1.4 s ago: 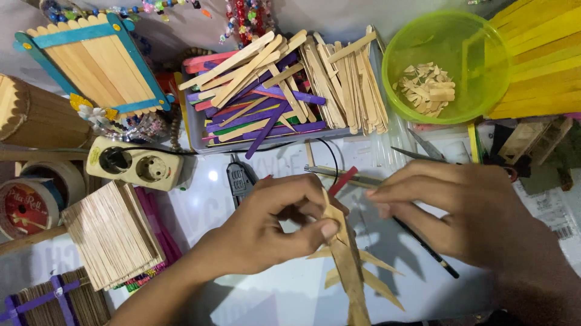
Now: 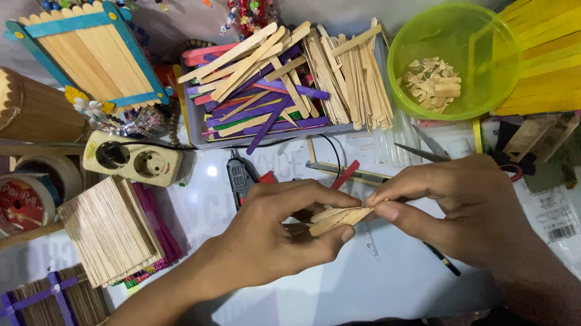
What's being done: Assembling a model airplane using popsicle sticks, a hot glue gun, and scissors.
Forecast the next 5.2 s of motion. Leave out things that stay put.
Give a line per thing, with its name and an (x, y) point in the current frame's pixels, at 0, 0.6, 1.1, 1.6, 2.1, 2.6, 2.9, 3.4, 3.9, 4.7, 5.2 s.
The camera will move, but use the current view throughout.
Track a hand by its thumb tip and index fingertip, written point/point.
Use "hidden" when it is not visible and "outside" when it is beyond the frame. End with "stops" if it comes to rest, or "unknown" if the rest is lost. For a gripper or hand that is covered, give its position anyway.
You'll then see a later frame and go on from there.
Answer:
popsicle stick model airplane: (338, 219) (340, 216) (339, 216) (334, 224) (333, 226) (334, 223) (334, 225) (338, 223) (337, 220) (334, 233) (335, 224)
left hand: (350, 232)/(356, 205) (349, 227)/(356, 200) (351, 228)/(355, 204) (347, 234)/(358, 211) (346, 237)/(357, 218) (349, 233)/(359, 213) (351, 237)/(362, 211) (354, 234)/(360, 209) (351, 229)/(357, 202) (353, 223)/(360, 213) (349, 221)/(351, 220)
right hand: (377, 204)/(372, 199) (383, 197)/(376, 190) (379, 201)/(375, 194) (377, 216)/(372, 203) (378, 216)/(371, 203) (381, 208)/(369, 196) (379, 211)/(370, 200) (374, 222)/(370, 204) (371, 212)/(373, 200) (362, 202)/(361, 207) (358, 206)/(359, 209)

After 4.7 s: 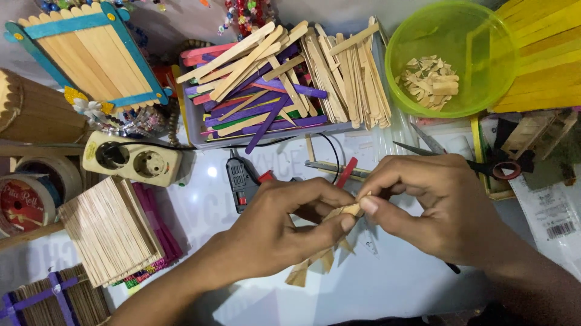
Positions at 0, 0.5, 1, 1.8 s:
left hand: (351, 221)/(358, 211) (347, 219)/(349, 218) (333, 204)/(351, 203) (348, 217)/(347, 224)

